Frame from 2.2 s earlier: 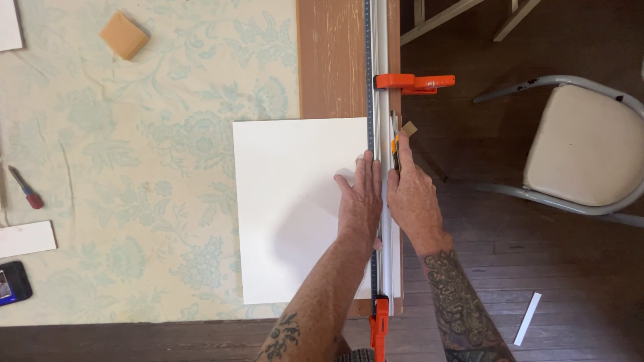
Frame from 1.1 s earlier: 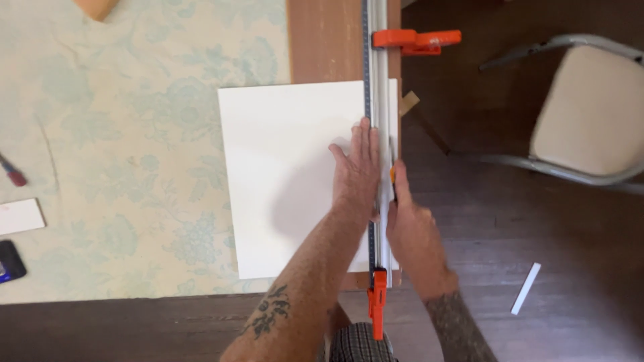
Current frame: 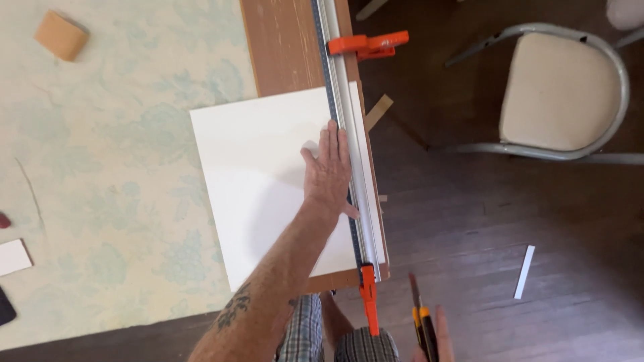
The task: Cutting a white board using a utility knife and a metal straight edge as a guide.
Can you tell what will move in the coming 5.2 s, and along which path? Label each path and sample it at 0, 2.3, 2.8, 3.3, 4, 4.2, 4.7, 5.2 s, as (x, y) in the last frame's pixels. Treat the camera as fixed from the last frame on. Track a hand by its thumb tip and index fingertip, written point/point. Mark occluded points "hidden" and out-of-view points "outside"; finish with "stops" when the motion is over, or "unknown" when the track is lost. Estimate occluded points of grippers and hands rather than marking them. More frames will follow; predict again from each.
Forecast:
yellow and black utility knife: (422, 322) (184, 235) stops
long metal straight edge: (338, 80) (338, 80) (338, 80) (338, 80) (334, 36) (338, 44) (337, 51) (203, 107)
orange spring clamp: (369, 298) hidden (100, 271) (107, 209) stops
orange spring clamp: (366, 45) (366, 45) (366, 45) (373, 48) (402, 49) (457, 80) (444, 92) (426, 108)

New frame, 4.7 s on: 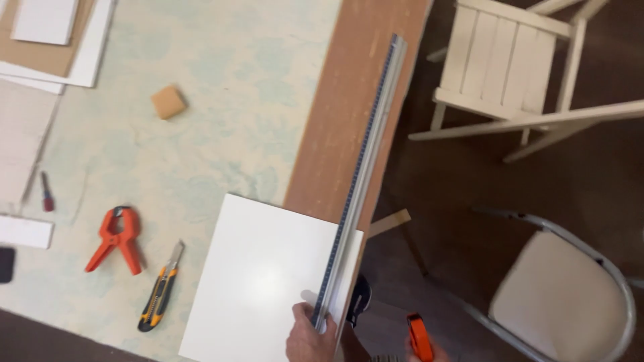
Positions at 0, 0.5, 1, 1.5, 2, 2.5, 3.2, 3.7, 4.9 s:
yellow and black utility knife: (162, 288) (162, 288) (162, 288) (162, 288) (162, 288) (162, 288) (162, 288) (162, 288) (231, 303)
long metal straight edge: (356, 199) (236, 198) (105, 190) (93, 182) stops
orange spring clamp: (434, 268) (406, 284) (174, 208) (138, 176) stops
large white board: (270, 290) (270, 290) (270, 290) (270, 290) (270, 290) (281, 292) (288, 288) (277, 286) (277, 286)
left hand: (330, 315)/(314, 311) (214, 318)/(194, 314) (92, 288)/(78, 289) (147, 311)/(120, 295) (231, 296)/(207, 266) (258, 291)/(227, 258) (310, 313)/(303, 272) (312, 314)/(305, 271) (222, 321)/(222, 313)

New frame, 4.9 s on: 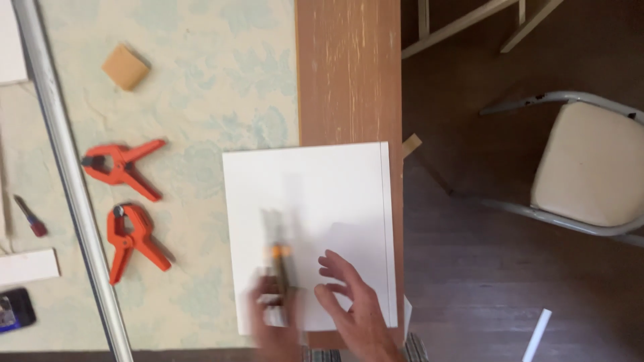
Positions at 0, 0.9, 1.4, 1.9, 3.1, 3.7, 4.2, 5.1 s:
yellow and black utility knife: (278, 265) (389, 182) (387, 187) (385, 189) (388, 202) (387, 246) (387, 289) outside
left hand: (276, 285)/(273, 278) (366, 332)/(371, 257) (363, 338)/(375, 283) (370, 336)/(364, 279) stops
right hand: (325, 285)/(327, 255) (386, 201)/(395, 165) (384, 206)/(392, 170) (383, 206)/(393, 171) (390, 221)/(391, 184) (388, 265)/(389, 226) (387, 313)/(393, 274) outside/(401, 351)

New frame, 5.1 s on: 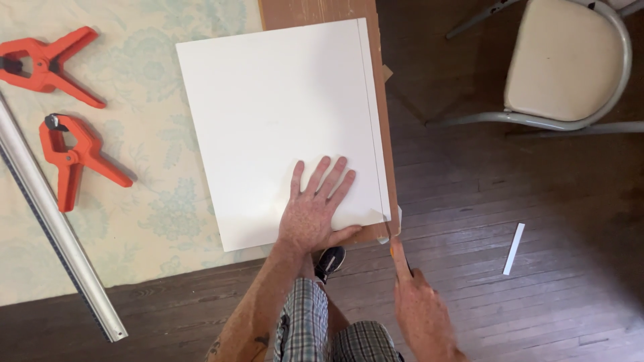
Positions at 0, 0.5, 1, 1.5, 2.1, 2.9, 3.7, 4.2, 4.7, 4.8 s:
yellow and black utility knife: (399, 258) (395, 262) (394, 267) (393, 289) (379, 57) (374, 55) (373, 56) (373, 69) (377, 129) (377, 145)
right hand: (394, 286)/(396, 238) (392, 286)/(391, 248) (390, 291)/(390, 250) (403, 294)/(398, 273) (379, 80)/(388, 26) (373, 79)/(378, 27) (372, 78)/(376, 27) (377, 94)/(373, 49) (380, 150)/(377, 109) (381, 169)/(378, 127)

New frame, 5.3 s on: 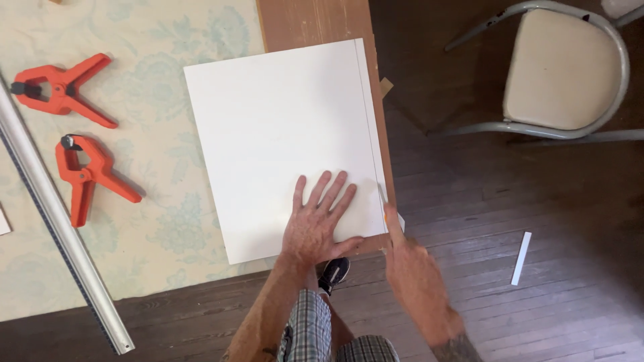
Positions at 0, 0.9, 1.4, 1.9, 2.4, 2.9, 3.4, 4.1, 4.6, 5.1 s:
yellow and black utility knife: (387, 221) (399, 283) (387, 101) (373, 72) (372, 73) (373, 71) (370, 69) (368, 69) (369, 72) (370, 81)
right hand: (386, 251)/(387, 207) (405, 309)/(398, 274) (385, 123)/(391, 78) (375, 96)/(377, 48) (372, 97)/(377, 49) (371, 94)/(378, 46) (368, 91)/(372, 46) (368, 91)/(371, 45) (372, 94)/(371, 50) (375, 102)/(370, 62)

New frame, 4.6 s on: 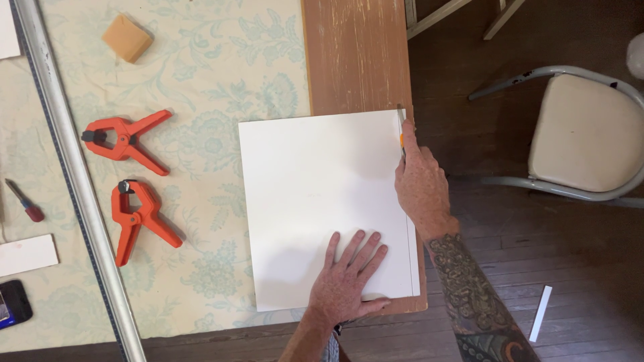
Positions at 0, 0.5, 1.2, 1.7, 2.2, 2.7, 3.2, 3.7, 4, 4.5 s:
yellow and black utility knife: (402, 143) (403, 152) (409, 220) (418, 312) (417, 333) (435, 305) (401, 141) (399, 141) (400, 146) (403, 186)
right hand: (404, 163)/(406, 124) (407, 173)/(404, 134) (411, 243)/(408, 200) (415, 342)/(419, 293) (416, 361)/(414, 319) (426, 322)/(437, 275) (402, 161)/(408, 117) (401, 160)/(402, 119) (404, 162)/(400, 125) (409, 208)/(405, 168)

